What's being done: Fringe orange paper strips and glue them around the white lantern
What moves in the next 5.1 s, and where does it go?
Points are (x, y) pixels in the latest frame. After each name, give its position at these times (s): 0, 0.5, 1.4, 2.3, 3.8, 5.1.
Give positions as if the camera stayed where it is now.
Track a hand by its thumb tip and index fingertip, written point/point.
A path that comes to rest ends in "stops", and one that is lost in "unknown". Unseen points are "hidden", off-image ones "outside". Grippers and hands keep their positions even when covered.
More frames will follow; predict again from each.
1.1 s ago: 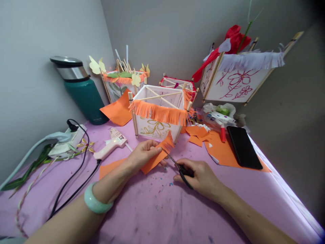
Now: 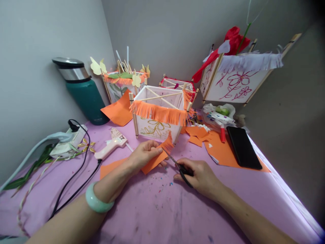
partly fringed orange paper strip: (158, 155) (157, 155) (154, 170) (159, 146) (188, 210) (170, 220)
black-handled scissors: (178, 166) (184, 164) (189, 165) (192, 141) (198, 207) outside
left hand: (167, 148)/(160, 150) (166, 149)/(163, 147) (166, 160)/(161, 159) (156, 146)/(155, 151) (198, 200)/(192, 200) (181, 207)/(179, 201)
right hand: (174, 176)/(180, 173) (179, 169)/(180, 163) (184, 168)/(184, 159) (183, 144)/(187, 135) (192, 203)/(194, 180) outside

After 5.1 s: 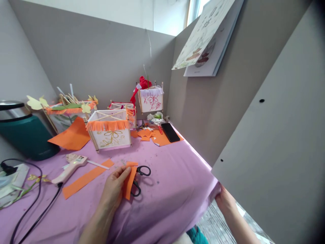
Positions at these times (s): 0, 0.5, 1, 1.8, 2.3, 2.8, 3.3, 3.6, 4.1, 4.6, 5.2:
partly fringed orange paper strip: (131, 180) (131, 180) (132, 181) (124, 163) (113, 178) (113, 156) (113, 157) (113, 156) (112, 159) stops
black-handled scissors: (136, 174) (136, 174) (136, 174) (136, 174) (150, 160) (131, 147) (134, 155) (134, 155) (139, 154) (135, 156) (130, 158)
left hand: (134, 168)/(135, 169) (134, 168)/(134, 169) (134, 167)/(135, 170) (124, 152)/(125, 153) (117, 166)/(118, 170) (121, 146)/(119, 148) (118, 148)/(117, 150) (118, 146)/(117, 151) (119, 150)/(117, 152) (119, 151)/(117, 152) (121, 152)/(119, 154)

